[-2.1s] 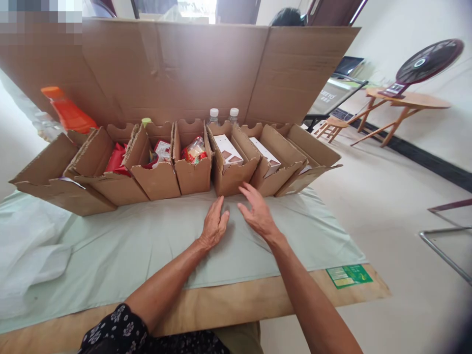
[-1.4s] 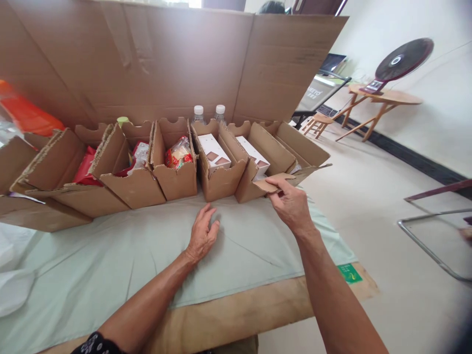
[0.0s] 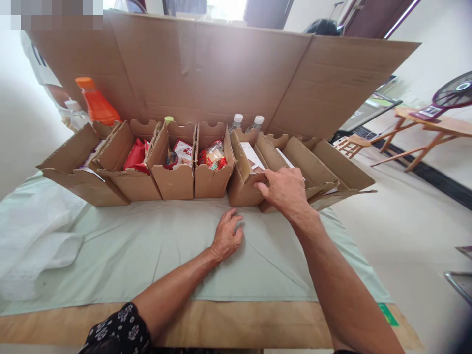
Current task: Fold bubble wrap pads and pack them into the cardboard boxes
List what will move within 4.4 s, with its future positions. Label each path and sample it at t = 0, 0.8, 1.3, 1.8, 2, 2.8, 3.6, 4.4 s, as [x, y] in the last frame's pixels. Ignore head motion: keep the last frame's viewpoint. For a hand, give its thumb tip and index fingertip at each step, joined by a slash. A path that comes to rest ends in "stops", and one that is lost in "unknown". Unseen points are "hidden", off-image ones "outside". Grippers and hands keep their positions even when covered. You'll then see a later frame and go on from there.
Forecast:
cardboard box with red and yellow snack bag: [214, 162] [209, 161] [228, 238] [266, 288] [258, 288] [210, 253] [231, 236] [217, 214]
left hand: [238, 230]/[244, 219] [215, 273]/[225, 261] [184, 264]/[185, 243] [202, 273]/[208, 248] [193, 283]/[195, 263] [168, 269]/[167, 246] [50, 270]/[55, 255] [177, 239]/[176, 214]
right hand: [256, 183]/[262, 179] [218, 174]/[213, 169] [274, 289]/[260, 283] outside/[342, 304] outside/[318, 296] [258, 297]/[256, 262] [234, 275]/[242, 265] [236, 241]/[242, 236]

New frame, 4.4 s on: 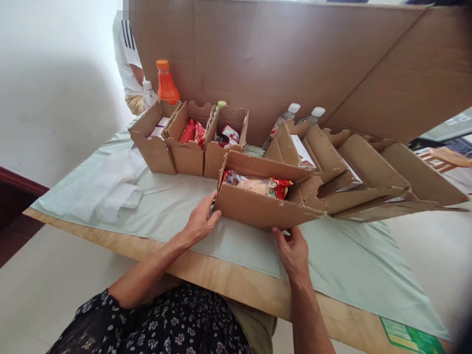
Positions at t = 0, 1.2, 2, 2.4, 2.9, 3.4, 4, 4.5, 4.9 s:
narrow bubble wrap strip: [118, 202] [118, 202] [121, 197] [116, 193] [152, 195] [214, 237] [201, 267] [236, 249] [227, 245]
long bubble wrap strip: [90, 187] [78, 166] [69, 188] stops
left hand: [218, 211]/[219, 191] [72, 174]/[80, 172] [122, 193]/[126, 193] [123, 191]/[127, 192] [132, 185]/[129, 191] [204, 242]/[202, 249] [173, 238]/[166, 240] [199, 239]/[206, 223] [193, 255]/[199, 236]
right hand: [274, 225]/[278, 225] [271, 230]/[277, 221] [271, 231]/[276, 222] [271, 232]/[276, 221] [286, 248]/[286, 239] [216, 242]/[224, 217] [276, 267]/[272, 262] [273, 252]/[276, 236] [266, 265]/[268, 251]

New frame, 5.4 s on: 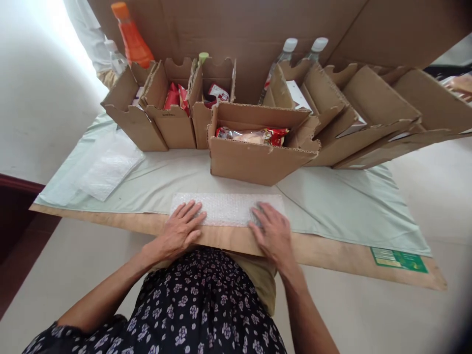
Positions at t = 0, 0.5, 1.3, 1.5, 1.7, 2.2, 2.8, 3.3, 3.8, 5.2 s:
narrow bubble wrap strip: [229, 209] [230, 211] [184, 192] [189, 192] [187, 189] [190, 189] [188, 188] [188, 193] stops
left hand: [198, 230]/[206, 215] [185, 204]/[188, 201] [179, 223]/[180, 207] [178, 225]/[185, 215] [173, 231]/[183, 213] [178, 213]/[179, 219] [178, 220]/[178, 208] [180, 224]/[184, 224] [179, 215]/[182, 209] [185, 213]/[185, 201]
right hand: [249, 222]/[247, 211] [275, 212]/[275, 211] [197, 175]/[187, 161] [220, 219]/[206, 205] [210, 225]/[199, 218] [209, 209]/[210, 196] [199, 217]/[193, 213] [199, 216]/[193, 216] [203, 220]/[196, 212] [201, 210]/[196, 208]

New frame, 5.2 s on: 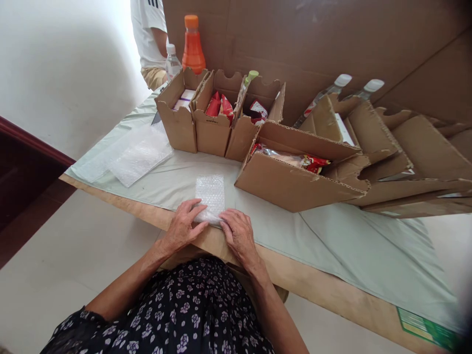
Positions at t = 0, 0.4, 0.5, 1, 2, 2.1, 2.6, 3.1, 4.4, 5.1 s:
cardboard box with red and yellow snack bag: [299, 169] [299, 169] [299, 169] [299, 169] [299, 169] [299, 169] [299, 169] [299, 169] [315, 160] [316, 172]
narrow bubble wrap strip: [210, 200] [211, 200] [211, 200] [213, 200] [209, 208] [209, 208] [214, 212] [233, 227] hidden [331, 196]
left hand: [205, 219]/[207, 207] [204, 215]/[206, 216] [205, 214]/[206, 216] [206, 221]/[210, 207] [201, 210]/[205, 202] [199, 210]/[203, 200] [215, 216]/[215, 206] [232, 240]/[234, 224] [271, 179]/[280, 182] [268, 190]/[260, 157]
right hand: [221, 220]/[215, 216] [222, 225]/[221, 211] [222, 224]/[220, 212] [222, 220]/[220, 215] [217, 221]/[213, 208] [218, 220]/[213, 209] [224, 223]/[221, 219] [237, 225]/[235, 221] unknown

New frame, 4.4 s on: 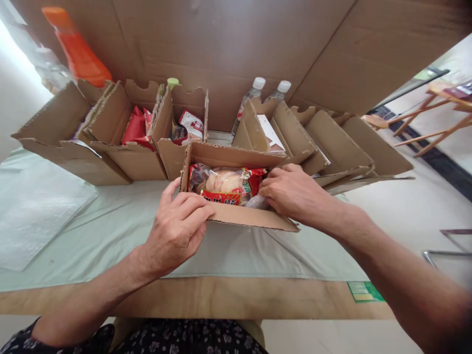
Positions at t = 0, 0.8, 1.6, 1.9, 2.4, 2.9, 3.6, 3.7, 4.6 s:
cardboard box with red and yellow snack bag: [237, 187] [243, 195] [194, 206] [259, 262] [258, 229] [261, 193] [218, 122] stops
cardboard box with dark red and white packet: [183, 128] [183, 128] [183, 128] [183, 128] [183, 128] [183, 128] [183, 128] [183, 128] [189, 203]
left hand: [203, 213]/[213, 214] [204, 225]/[189, 184] [158, 256]/[117, 196] [207, 284]/[177, 227] [210, 213]/[202, 178] [225, 203]/[219, 181] [213, 197]/[215, 185] [211, 197]/[215, 185] [185, 274]/[195, 264]

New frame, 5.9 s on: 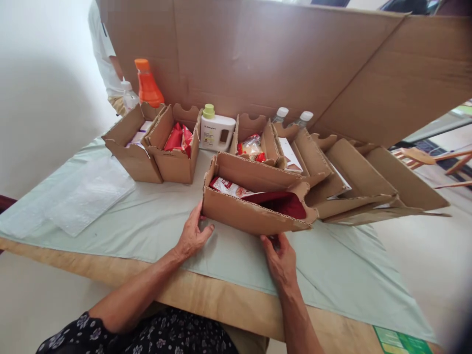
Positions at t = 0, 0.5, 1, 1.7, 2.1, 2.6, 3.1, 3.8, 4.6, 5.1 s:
cardboard box with dark red and white packet: [254, 197] [267, 200] [259, 201] stops
wide bubble wrap sheet: [90, 196] [90, 196] [88, 189] [143, 280] [186, 291] [197, 253] [198, 253] [181, 254] [187, 256] [188, 256]
left hand: [210, 226]/[204, 200] [210, 235]/[212, 208] [88, 210]/[88, 197] [132, 288]/[129, 282] [152, 285]/[159, 288] [152, 262]/[162, 251] [162, 239]/[167, 223] [111, 246]/[115, 246] [180, 255]/[184, 231] [189, 254]/[189, 229]
right hand: [263, 235]/[265, 236] [269, 231]/[274, 230] [268, 232]/[275, 230] [267, 272]/[282, 253] [218, 296]/[214, 290] [249, 287]/[244, 270] [232, 249]/[234, 240] [230, 273]/[225, 267] [192, 257]/[192, 235] [192, 252]/[191, 234]

